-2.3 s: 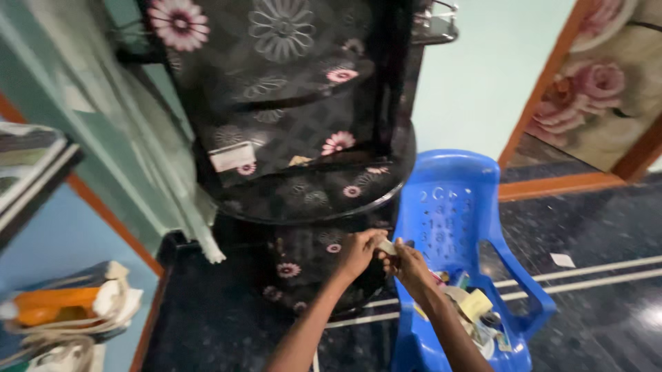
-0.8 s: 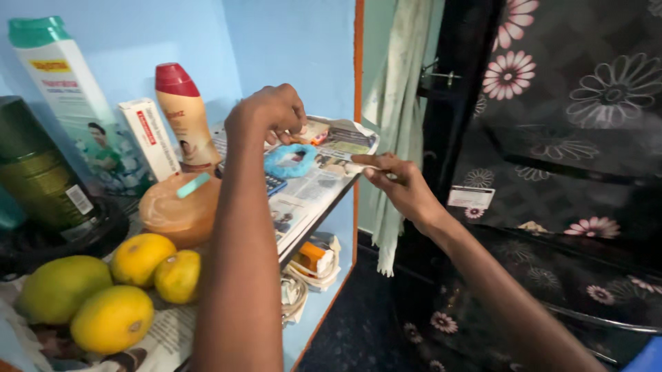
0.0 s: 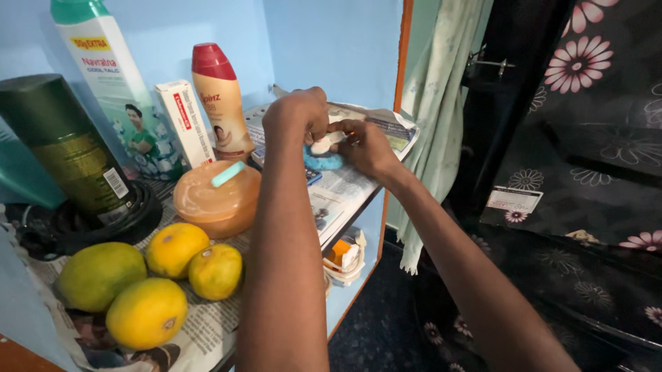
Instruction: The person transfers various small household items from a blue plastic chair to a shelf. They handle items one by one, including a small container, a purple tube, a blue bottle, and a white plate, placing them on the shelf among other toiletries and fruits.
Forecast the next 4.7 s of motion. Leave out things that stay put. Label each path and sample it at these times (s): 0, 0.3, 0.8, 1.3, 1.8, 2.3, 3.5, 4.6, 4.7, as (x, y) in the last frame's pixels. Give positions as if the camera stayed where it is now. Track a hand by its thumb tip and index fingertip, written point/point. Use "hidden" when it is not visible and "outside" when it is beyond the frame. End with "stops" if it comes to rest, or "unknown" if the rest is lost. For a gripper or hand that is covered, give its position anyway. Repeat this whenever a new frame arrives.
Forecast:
left hand: (318, 138)/(313, 134) (317, 142)/(313, 136) (319, 142)/(318, 131) (346, 131)/(340, 115) (415, 172)/(416, 151) (522, 301)/(529, 279) outside outside outside
right hand: (334, 150)/(330, 132) (341, 150)/(337, 123) (348, 152)/(342, 119) (362, 151)/(353, 118) (428, 178)/(425, 159) (581, 280)/(579, 265) outside outside outside

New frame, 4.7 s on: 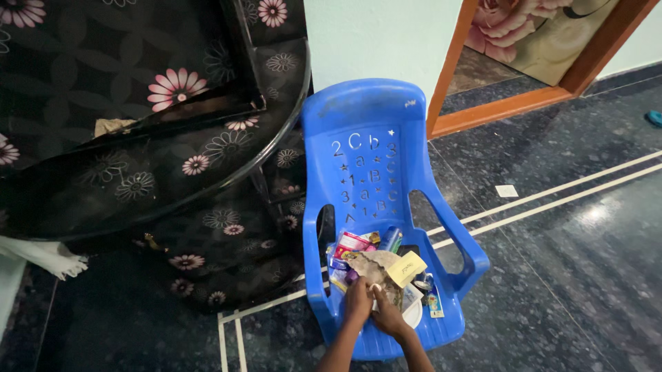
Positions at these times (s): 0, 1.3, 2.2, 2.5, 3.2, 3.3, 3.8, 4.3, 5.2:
small round pink and white container: (375, 288) (271, 252) hidden hidden hidden hidden hidden hidden hidden
left hand: (373, 286)/(370, 280) (281, 248)/(284, 240) outside unknown
right hand: (368, 307)/(373, 277) (282, 259)/(284, 237) unknown

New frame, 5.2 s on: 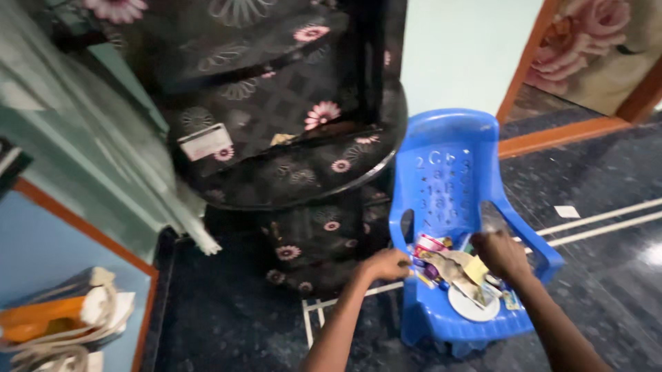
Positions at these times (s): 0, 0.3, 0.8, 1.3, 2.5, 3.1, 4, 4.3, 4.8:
printed photo card: (471, 291) (471, 291) (471, 291) (471, 291) (443, 221) (270, 203) outside outside outside
left hand: (409, 275)/(408, 265) (432, 305)/(429, 295) (469, 325)/(463, 304) (472, 329)/(461, 292) (427, 216)/(431, 206) (232, 212)/(229, 193) outside outside outside
right hand: (478, 244)/(473, 244) (478, 315)/(479, 305) (480, 312)/(493, 288) (486, 290)/(495, 279) (468, 210)/(464, 209) (298, 189)/(288, 194) outside/(12, 176) outside outside

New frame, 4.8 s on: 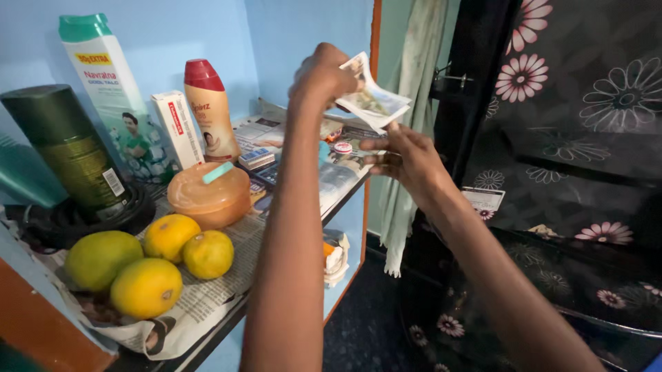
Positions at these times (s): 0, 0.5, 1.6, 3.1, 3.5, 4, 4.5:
printed photo card: (370, 95) (333, 127) (328, 132) (321, 129) stops
left hand: (358, 85)/(350, 74) (326, 127)/(312, 119) (304, 122)/(296, 121) (310, 139)/(312, 136) (333, 93)/(335, 76) (489, 228)/(505, 215) outside
right hand: (396, 124)/(376, 129) (357, 114)/(348, 133) (348, 143)/(345, 134) (348, 149)/(336, 137) (375, 145)/(368, 136) (519, 238)/(506, 225) outside

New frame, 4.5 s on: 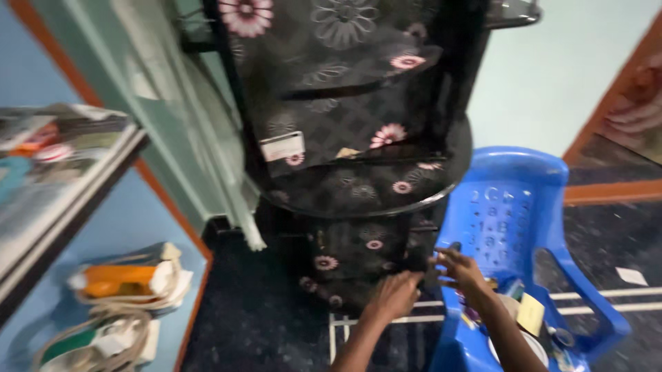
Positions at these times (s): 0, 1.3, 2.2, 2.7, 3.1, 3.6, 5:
pale yellow fine-tooth comb: (531, 313) (531, 313) (514, 290) (431, 234) (262, 195) (80, 172) outside
left hand: (417, 293)/(420, 275) (492, 355)/(496, 343) (494, 302)/(499, 299) (426, 220)/(420, 228) (230, 145)/(229, 153) outside outside
right hand: (445, 258)/(437, 250) (513, 332)/(513, 320) (537, 286)/(537, 281) (440, 219)/(440, 224) (290, 207)/(289, 211) (128, 189)/(133, 192) outside

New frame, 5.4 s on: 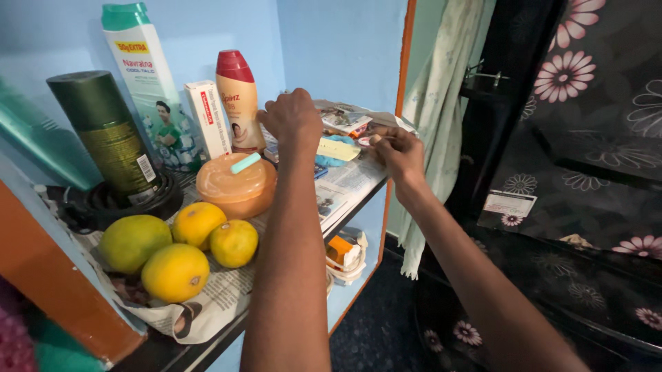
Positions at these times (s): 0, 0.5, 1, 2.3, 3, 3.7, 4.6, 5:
left hand: (310, 112)/(302, 109) (414, 118)/(408, 121) (550, 274)/(550, 252) outside outside outside outside outside
right hand: (376, 139)/(373, 135) (503, 175)/(501, 175) (584, 261)/(582, 260) outside outside outside outside outside

